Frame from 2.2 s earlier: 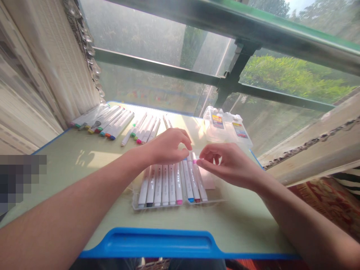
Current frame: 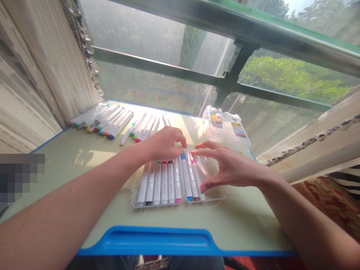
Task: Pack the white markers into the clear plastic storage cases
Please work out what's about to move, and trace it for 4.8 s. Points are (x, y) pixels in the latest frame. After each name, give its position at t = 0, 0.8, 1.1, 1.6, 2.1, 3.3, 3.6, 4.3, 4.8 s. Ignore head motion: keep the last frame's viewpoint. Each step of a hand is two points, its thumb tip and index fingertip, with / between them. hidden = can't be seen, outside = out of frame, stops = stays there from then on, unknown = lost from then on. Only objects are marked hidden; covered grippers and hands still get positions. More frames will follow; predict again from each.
left hand: (181, 148)/(187, 151) (181, 149)/(183, 155) (181, 150)/(182, 157) (182, 151)/(182, 157) (179, 152)/(183, 157) (181, 149)/(182, 153) (180, 153)/(177, 159) (181, 154)/(177, 159) (142, 117)/(146, 118)
right hand: (202, 191)/(189, 158) (203, 192)/(189, 158) (196, 186)/(190, 161) (189, 178)/(187, 162) unknown

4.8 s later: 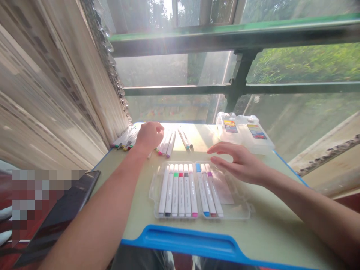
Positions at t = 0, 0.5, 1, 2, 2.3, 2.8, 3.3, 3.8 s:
white marker with lime green end: hidden hidden hidden (192, 127) (201, 129) (208, 131) (206, 130) (210, 128)
left hand: (161, 133)/(164, 133) (161, 141)/(160, 142) (161, 141)/(158, 138) (192, 124)/(196, 127) (200, 127)/(206, 129) (210, 132)/(215, 134) (205, 126)/(205, 128) (202, 126)/(203, 125)
right hand: (212, 158)/(208, 156) (210, 151)/(208, 153) (212, 152)/(211, 155) (213, 152)/(210, 155) (213, 150)/(210, 156) (211, 156)/(209, 161) (222, 143)/(219, 153) (232, 131)/(226, 133)

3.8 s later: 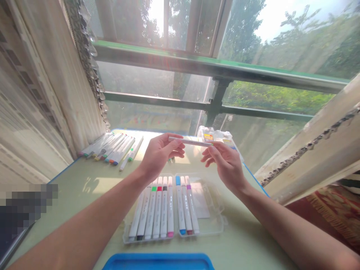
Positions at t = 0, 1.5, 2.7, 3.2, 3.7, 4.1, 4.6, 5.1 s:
white marker with lime green end: (191, 143) (191, 144) (194, 153) (196, 163) (184, 152) (182, 156) (184, 157) (192, 159)
left hand: (184, 140)/(184, 139) (177, 140)/(183, 141) (194, 155)/(194, 147) (201, 171)/(202, 163) (182, 137)/(179, 134) (181, 144)/(179, 147) (182, 146)/(179, 152) (185, 144)/(180, 146)
right hand: (209, 147)/(205, 147) (209, 148)/(207, 144) (195, 159)/(192, 156) (194, 162)/(189, 157) (192, 170)/(188, 156) (195, 183)/(185, 161) (195, 182)/(186, 158) (204, 161)/(191, 157)

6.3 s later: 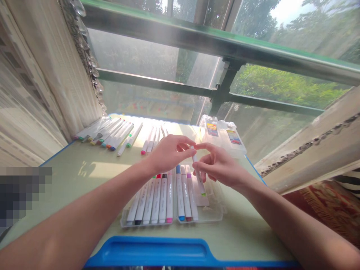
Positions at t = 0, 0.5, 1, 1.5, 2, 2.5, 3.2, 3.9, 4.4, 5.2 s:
white marker with lime green end: (199, 175) (196, 192) (198, 197) stops
left hand: (198, 151)/(197, 149) (198, 163)/(195, 160) (197, 168)/(194, 163) (192, 162)/(194, 164) (190, 165)/(196, 165) (191, 166)/(195, 166) (190, 166)/(194, 165) (191, 165)/(198, 160) stops
right hand: (192, 167)/(191, 151) (194, 178)/(189, 164) (192, 181)/(187, 166) (193, 174)/(194, 173) (197, 184)/(196, 171) (194, 186)/(196, 173) (193, 184)/(200, 177) (191, 184)/(202, 178) (192, 178)/(204, 178) (191, 178)/(203, 179)

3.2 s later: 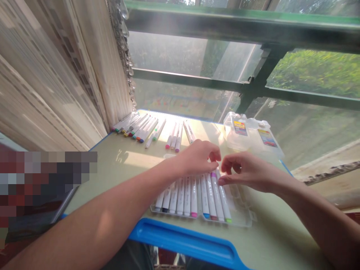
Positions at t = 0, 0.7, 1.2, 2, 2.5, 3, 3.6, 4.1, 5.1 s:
left hand: (215, 164)/(219, 164) (216, 163)/(224, 158) (215, 162)/(223, 159) (215, 162)/(223, 161) (216, 162)/(224, 161) (218, 162)/(223, 162) (215, 163)/(223, 164) (215, 152)/(221, 154) (173, 130)/(177, 127)
right hand: (218, 183)/(225, 177) (217, 182)/(227, 177) (218, 176)/(230, 178) (217, 176)/(229, 179) (216, 177)/(229, 179) (218, 166)/(227, 177) (219, 189)/(225, 179) (223, 163)/(239, 172) (228, 149)/(237, 165)

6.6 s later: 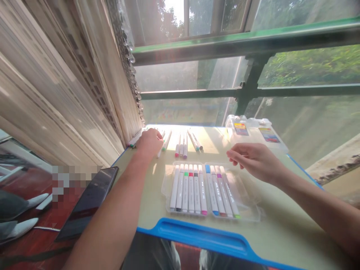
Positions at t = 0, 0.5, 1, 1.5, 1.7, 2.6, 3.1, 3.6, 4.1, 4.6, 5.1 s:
white marker with green band: (161, 146) (161, 139) (165, 134) (213, 136) (220, 126) (213, 137) (212, 137) (212, 135) stops
left hand: (160, 143)/(161, 141) (164, 148)/(159, 145) (165, 139)/(161, 139) (215, 132)/(215, 142) (222, 127)/(223, 133) (213, 135)/(215, 143) (198, 127)/(200, 130) (193, 128)/(202, 128) (196, 132)/(204, 130) (194, 132)/(202, 131) (193, 130)/(200, 130)
right hand: (225, 154)/(231, 163) (218, 148)/(222, 157) (202, 142)/(204, 148) (227, 141)/(223, 153) (227, 145)/(224, 158) (222, 159)/(230, 168) (226, 154)/(229, 160) (229, 143)/(227, 146) (234, 138)/(230, 140) (234, 138)/(229, 143) (233, 139)/(230, 144)

